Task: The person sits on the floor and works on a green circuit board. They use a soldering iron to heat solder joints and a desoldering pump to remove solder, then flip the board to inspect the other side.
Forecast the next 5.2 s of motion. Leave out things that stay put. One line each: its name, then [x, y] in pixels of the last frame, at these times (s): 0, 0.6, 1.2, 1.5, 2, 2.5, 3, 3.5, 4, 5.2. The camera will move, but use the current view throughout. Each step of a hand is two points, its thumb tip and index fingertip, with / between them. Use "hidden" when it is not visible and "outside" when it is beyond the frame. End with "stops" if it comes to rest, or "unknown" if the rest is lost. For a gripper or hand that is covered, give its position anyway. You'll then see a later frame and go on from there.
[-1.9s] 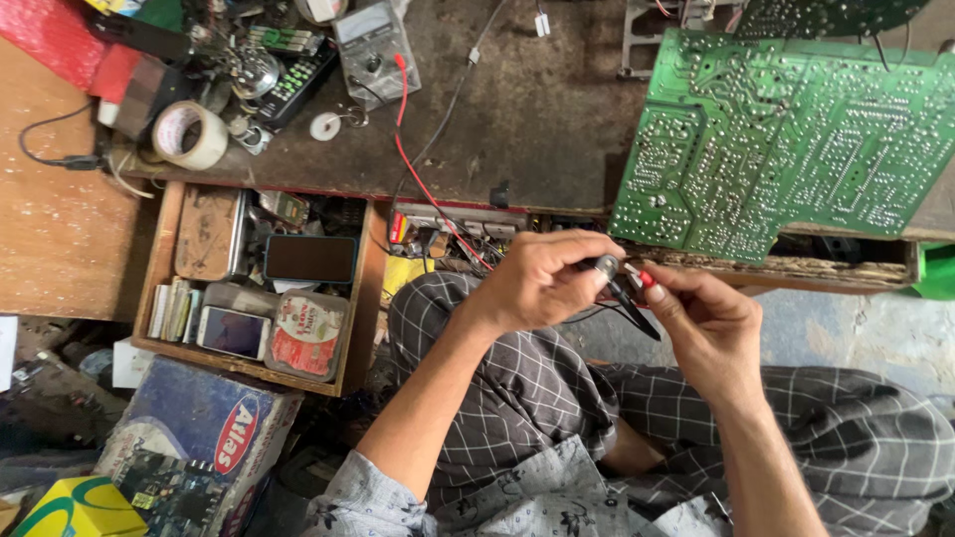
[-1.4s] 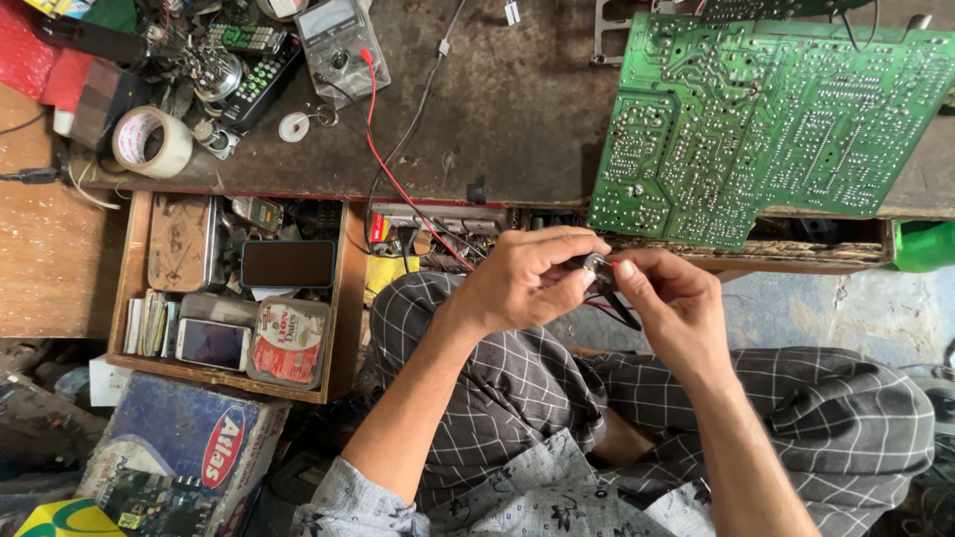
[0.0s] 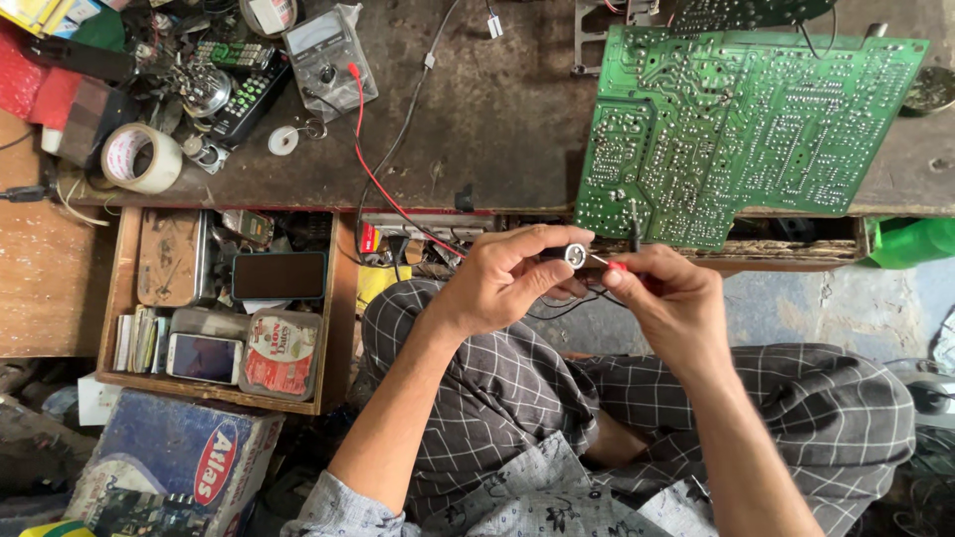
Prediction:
red and black multimeter probes: [616, 267] [604, 264] [590, 257] [586, 253] [586, 254] [580, 298] [687, 233] [221, 224] hidden outside
black cylindrical capacitor: [571, 255] [569, 259] [554, 247] [554, 249] [554, 250] [525, 274] [524, 384] [614, 406] [682, 434] hidden
left hand: [569, 268]/[589, 235] [565, 266]/[586, 247] [553, 255]/[568, 233] [562, 256]/[568, 233] [560, 259]/[568, 235] [526, 289]/[535, 252] [526, 408]/[548, 356] [230, 160]/[211, 154] [199, 50]/[195, 74] [581, 114]/[611, 130]
right hand: [610, 277]/[610, 265] [627, 249]/[612, 236] [596, 284]/[606, 257] [595, 274]/[604, 253] [599, 278]/[611, 260] [582, 330]/[579, 307] [685, 254]/[680, 250] [644, 401]/[630, 389] [713, 427]/[697, 416] [896, 129]/[890, 134]

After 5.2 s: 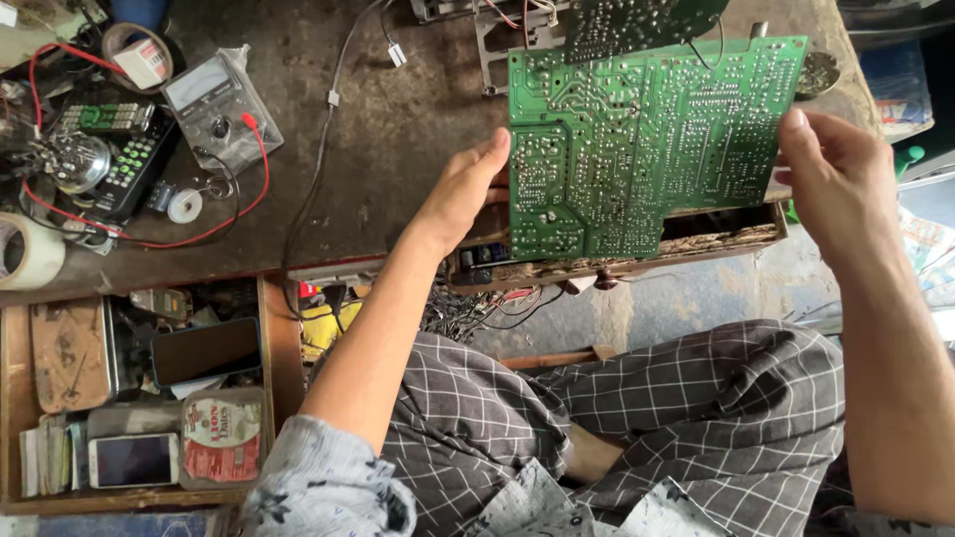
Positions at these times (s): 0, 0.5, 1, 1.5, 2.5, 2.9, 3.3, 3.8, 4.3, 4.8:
large green circuit board: [645, 146] [646, 198] [676, 264] [618, 161] [606, 132] stops
black cable with white plug: [395, 54] [395, 54] [395, 54] [395, 54] [393, 44] [491, 63] [482, 59] [486, 52] [498, 53] [503, 56]
left hand: [500, 136]/[533, 145] [511, 240]/[516, 188] [471, 325]/[476, 230] [487, 163]/[494, 145] [417, 40]/[395, 62] [502, 46]/[500, 61] [487, 48]/[492, 55] [505, 51]/[504, 59] [519, 55]/[515, 58] [521, 61]/[511, 68]
right hand: [792, 117]/[787, 118] [799, 191]/[775, 184] [922, 323]/[830, 283] [851, 156]/[765, 148] [826, 136]/[783, 157] [830, 131]/[785, 158] [826, 134]/[783, 157] [842, 127]/[794, 160] [842, 124]/[795, 156] [837, 124]/[788, 155]

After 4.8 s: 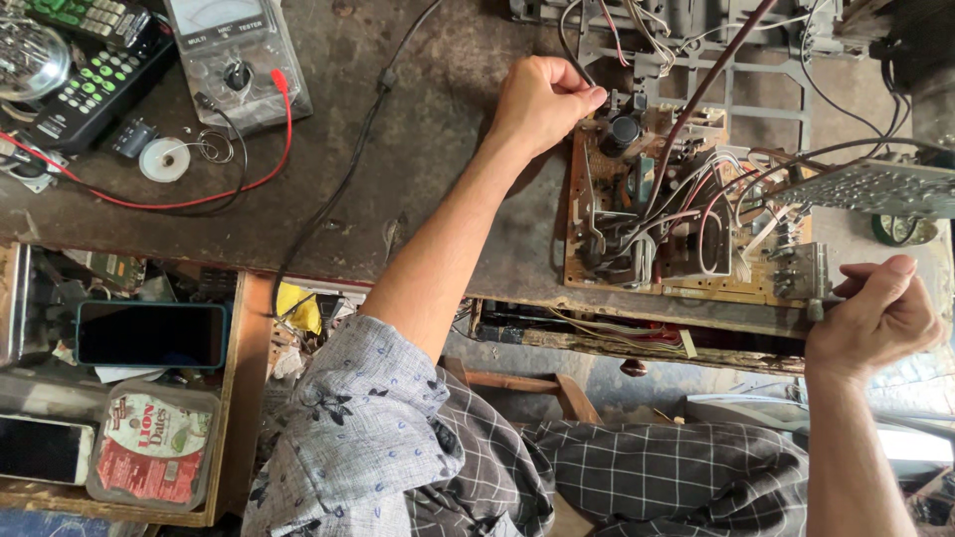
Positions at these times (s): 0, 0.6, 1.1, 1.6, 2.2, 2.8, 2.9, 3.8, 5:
large green circuit board: [686, 213] [686, 213] [686, 213] [686, 213] [686, 213] [686, 213] [686, 213] [676, 304] [899, 499]
black cable with white plug: [592, 87] [611, 87] [621, 96] [596, 95] [585, 79] [573, 64] [572, 62] [544, 80] [544, 80]
left hand: [603, 94]/[588, 97] [625, 93]/[603, 97] [637, 99]/[614, 105] [608, 91]/[586, 90] [605, 92]/[572, 64] [610, 92]/[575, 74] [606, 88]/[560, 67] [504, 264]/[522, 213] outside
right hand: [904, 271]/[835, 277] [926, 276]/[864, 281] [933, 274]/[873, 290] [900, 263]/[841, 270] [866, 245]/[813, 265] [851, 248]/[809, 265] [860, 244]/[811, 258] [817, 384]/[818, 337] [707, 438]/[670, 365]

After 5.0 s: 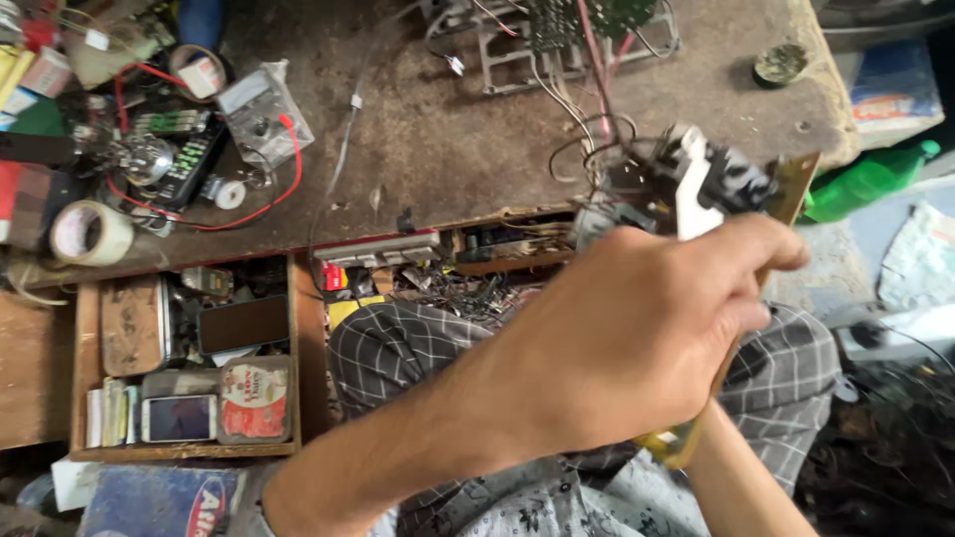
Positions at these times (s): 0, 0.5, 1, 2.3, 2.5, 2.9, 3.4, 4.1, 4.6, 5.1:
large green circuit board: [709, 224] [722, 268] [675, 281] [531, 261] [559, 271] [550, 277] [609, 255] [620, 240] stops
left hand: [761, 300]/[784, 246] [665, 369]/[695, 306] [619, 334]/[628, 298] [583, 415]/[563, 297] [582, 386]/[561, 266] [545, 396]/[556, 314] [572, 447]/[531, 333] [459, 287]/[483, 258] [502, 286]/[496, 255] [500, 289]/[494, 258]
right hand: [648, 283]/[626, 249] [668, 268]/[636, 242] [602, 286]/[579, 273] [466, 277]/[452, 265] [475, 276]/[459, 263] [478, 262]/[458, 250] [571, 291]/[545, 251] [747, 285]/[686, 225] [736, 265]/[675, 221] [730, 262]/[671, 222]

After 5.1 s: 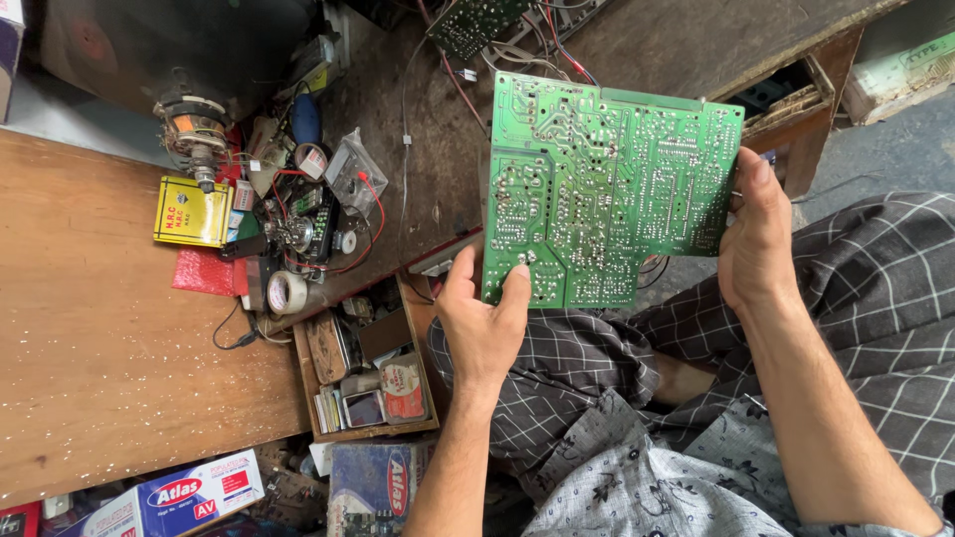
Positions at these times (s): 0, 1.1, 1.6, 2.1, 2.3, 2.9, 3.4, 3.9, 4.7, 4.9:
large green circuit board: [609, 186] [610, 198] [609, 199] stops
left hand: [518, 268]/[509, 242] [486, 253]/[504, 231] [491, 241]/[509, 232] [491, 238]/[509, 230] [491, 238]/[510, 229] [474, 243]/[492, 229] [501, 265]/[497, 216] [538, 269]/[498, 211] [539, 276]/[499, 217] [538, 278]/[497, 217]
right hand: [764, 172]/[718, 142] [758, 180]/[714, 152] [758, 180]/[712, 152] [754, 180]/[708, 154] [752, 180]/[707, 155] [774, 187]/[707, 148] [796, 181]/[721, 138] [788, 183]/[723, 145] stops

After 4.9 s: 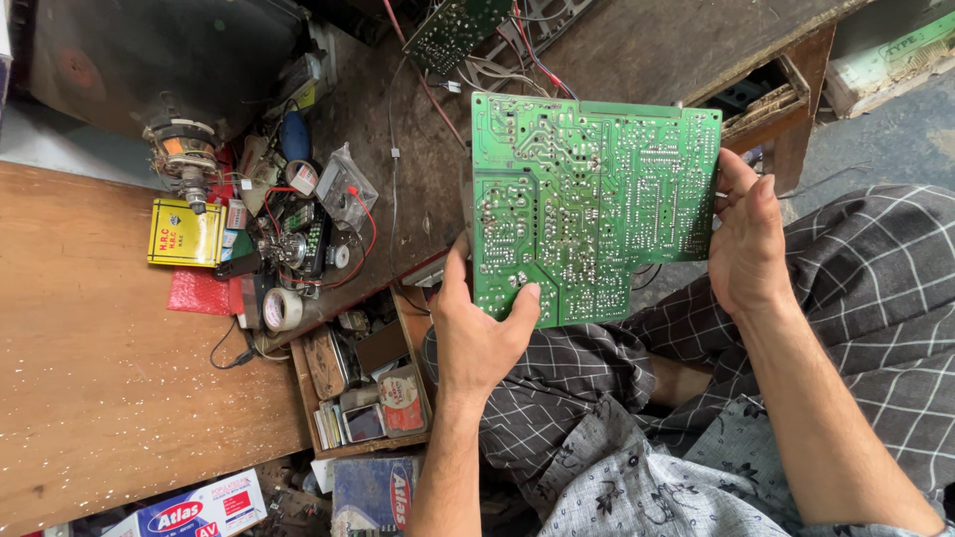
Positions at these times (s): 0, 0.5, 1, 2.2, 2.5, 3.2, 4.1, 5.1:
large green circuit board: [589, 206] [590, 207] [587, 208] [592, 216] [594, 210] [594, 207] [651, 146] [654, 62]
left hand: [528, 285]/[485, 226] [528, 285]/[485, 226] [531, 287]/[488, 227] [455, 278]/[484, 241] [469, 271]/[483, 235] [469, 265]/[490, 232] [466, 168]/[462, 153] [469, 93]/[460, 75]
right hand: [771, 187]/[712, 150] [765, 187]/[709, 153] [756, 187]/[698, 154] [765, 189]/[709, 148] [764, 191]/[706, 150] [761, 190]/[704, 157] outside/[804, 117] outside/[815, 12]

